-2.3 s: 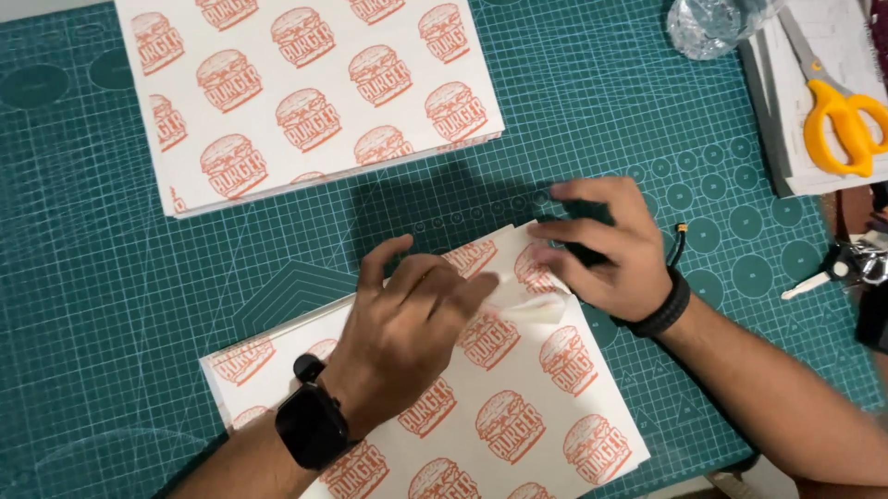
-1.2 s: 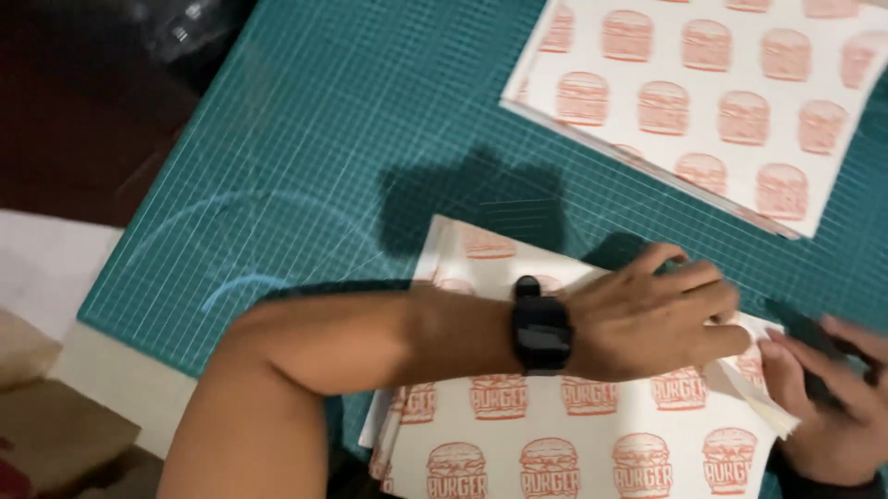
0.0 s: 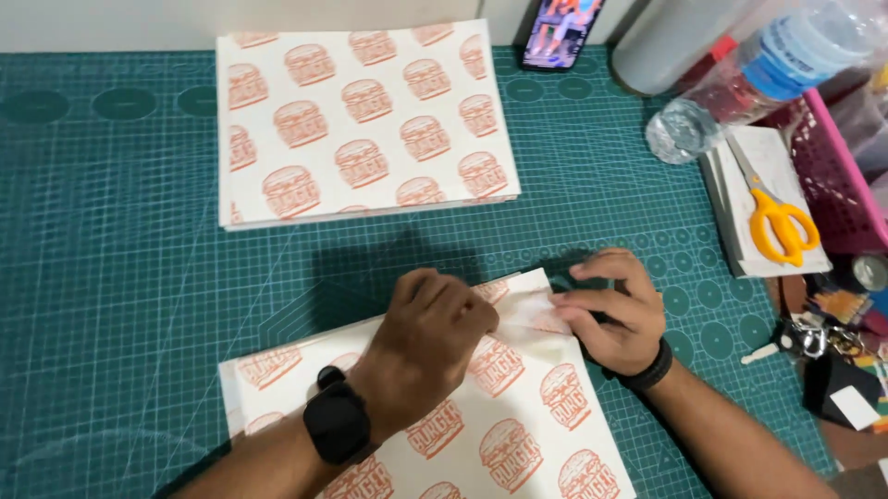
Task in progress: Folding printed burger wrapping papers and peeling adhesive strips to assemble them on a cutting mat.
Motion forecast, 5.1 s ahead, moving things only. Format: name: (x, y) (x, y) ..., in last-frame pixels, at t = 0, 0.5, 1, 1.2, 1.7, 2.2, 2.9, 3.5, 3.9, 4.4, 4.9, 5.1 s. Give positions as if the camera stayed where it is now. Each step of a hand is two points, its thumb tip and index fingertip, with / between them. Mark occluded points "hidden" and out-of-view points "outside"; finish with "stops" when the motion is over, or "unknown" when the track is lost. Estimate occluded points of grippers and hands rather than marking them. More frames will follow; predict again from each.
right hand: (563, 303)/(559, 297) (572, 296)/(564, 286) (566, 298)/(560, 285) (539, 298)/(540, 286) (539, 300)/(539, 290) (550, 313)/(550, 300) (538, 303)/(538, 290) (569, 307)/(564, 298) (553, 312)/(552, 301) (570, 307)/(561, 294) (561, 301)/(558, 289) (537, 305)/(538, 294)

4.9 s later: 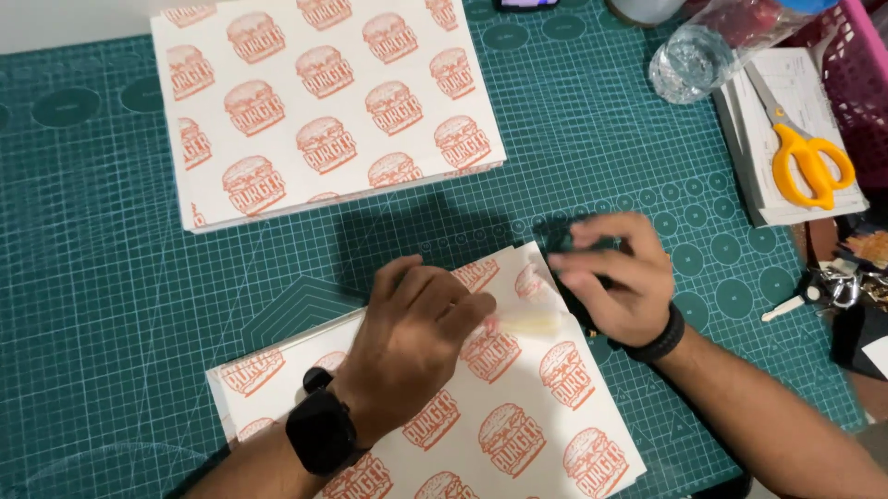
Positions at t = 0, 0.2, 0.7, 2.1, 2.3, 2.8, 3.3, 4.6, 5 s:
left hand: (450, 306)/(482, 308) (456, 303)/(477, 311) (456, 305)/(472, 314) (464, 310)/(478, 316) (454, 312)/(475, 318) (460, 310)/(479, 319) (461, 308)/(473, 321) (470, 309)/(476, 320) (463, 307)/(477, 318)
right hand: (555, 274)/(552, 261) (531, 280)/(531, 268) (540, 282)/(541, 270) (532, 270)/(533, 260) (556, 283)/(551, 275) (558, 282)/(554, 275) (565, 278)/(553, 270) (533, 277)/(532, 273) (528, 278)/(527, 267)

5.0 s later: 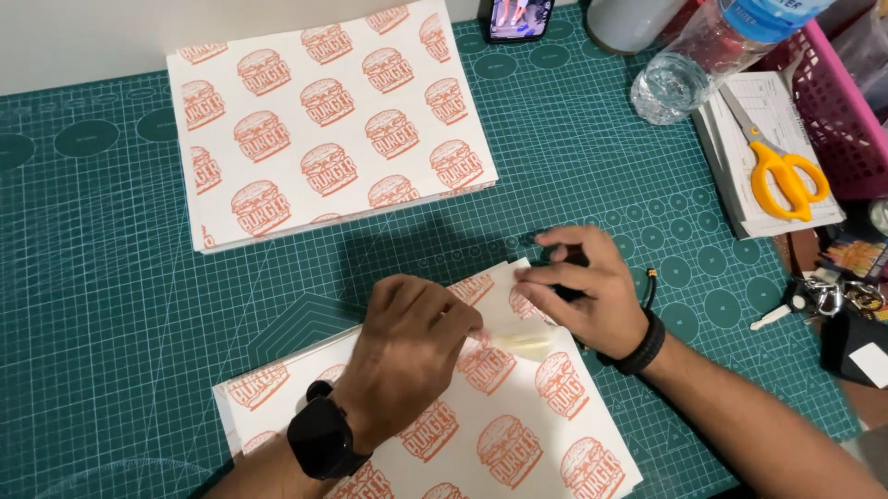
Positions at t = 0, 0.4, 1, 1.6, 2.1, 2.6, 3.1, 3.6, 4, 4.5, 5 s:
right hand: (521, 289)/(519, 279) (529, 289)/(524, 272) (521, 288)/(523, 275) (531, 291)/(529, 286) (528, 290)/(525, 281) (527, 290)/(522, 283) (526, 292)/(524, 281) (531, 295)/(531, 286) (525, 291)/(525, 281) (538, 295)/(535, 287) (549, 297)/(539, 288)

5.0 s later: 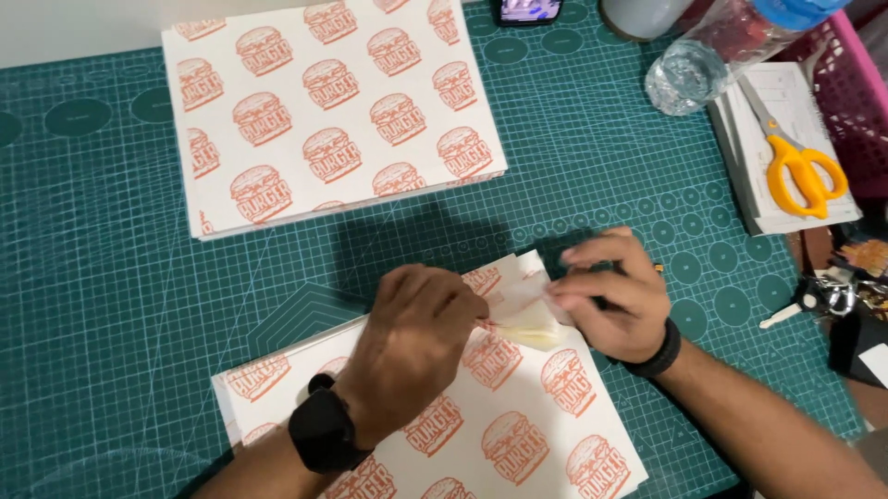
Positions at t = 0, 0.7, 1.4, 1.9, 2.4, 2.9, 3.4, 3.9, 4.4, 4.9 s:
left hand: (464, 307)/(481, 315) (460, 306)/(478, 312) (468, 308)/(481, 315) (465, 308)/(481, 318) (455, 306)/(477, 316) (458, 312)/(476, 323) (466, 314)/(479, 320) (462, 310)/(480, 322) (481, 313)/(491, 310) (480, 317)/(486, 310)
right hand: (560, 292)/(550, 283) (538, 277)/(538, 263) (531, 280)/(534, 266) (533, 276)/(536, 264) (558, 282)/(554, 266) (549, 306)/(548, 292) (538, 286)/(537, 279) (529, 284)/(531, 275) (537, 341)/(565, 301) (548, 326)/(600, 281)

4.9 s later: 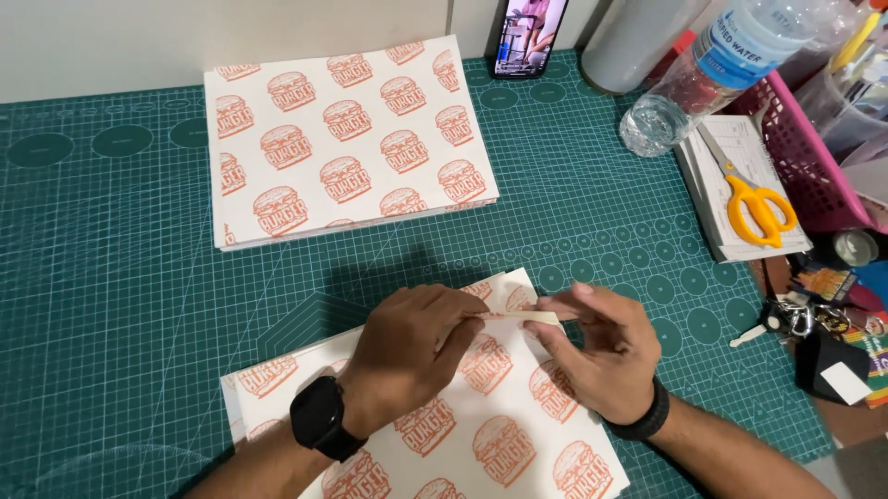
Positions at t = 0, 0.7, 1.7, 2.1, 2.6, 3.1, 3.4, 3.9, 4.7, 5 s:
bunch of burger-print wrapping papers: (427, 412) (432, 432) (463, 399) (484, 327) (443, 366) (336, 366) outside outside (127, 357) (127, 357)
left hand: (474, 320)/(480, 316) (462, 319)/(471, 319) (52, 433)/(20, 393) outside/(172, 434) (240, 469)/(246, 424) outside/(46, 488) outside outside outside outside
right hand: (536, 333)/(580, 288) (545, 346)/(517, 340) (540, 317)/(525, 311) (575, 287)/(577, 277) (550, 301)/(550, 289) (461, 270)/(473, 274) (94, 336)/(112, 325) outside (303, 238)/(305, 217) (539, 240)/(537, 236)

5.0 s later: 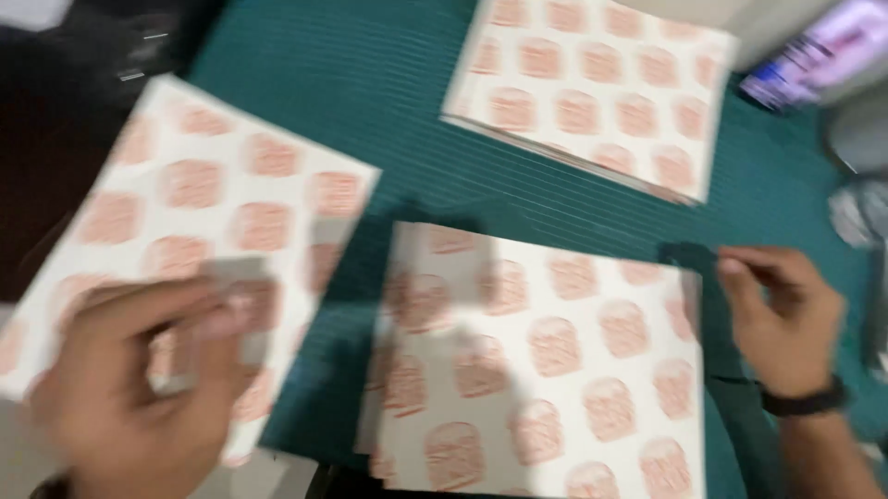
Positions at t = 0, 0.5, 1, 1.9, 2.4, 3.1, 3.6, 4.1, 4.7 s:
stack of burger-print wrapping papers: (541, 367) (541, 367) (550, 335) (542, 338) stops
left hand: (222, 309)/(211, 295) (659, 275)/(667, 257) (647, 276)/(640, 273) (640, 277)/(652, 284) (639, 272)/(648, 287) (638, 269)/(650, 282) (642, 267)/(648, 281) stops
right hand: (722, 257)/(721, 253) (691, 295)/(696, 269) (728, 305)/(711, 291) (694, 295)/(686, 284) (691, 292)/(685, 279) (706, 300)/(700, 291) (701, 297)/(691, 290) (700, 300)/(689, 294) (704, 298)/(696, 289)

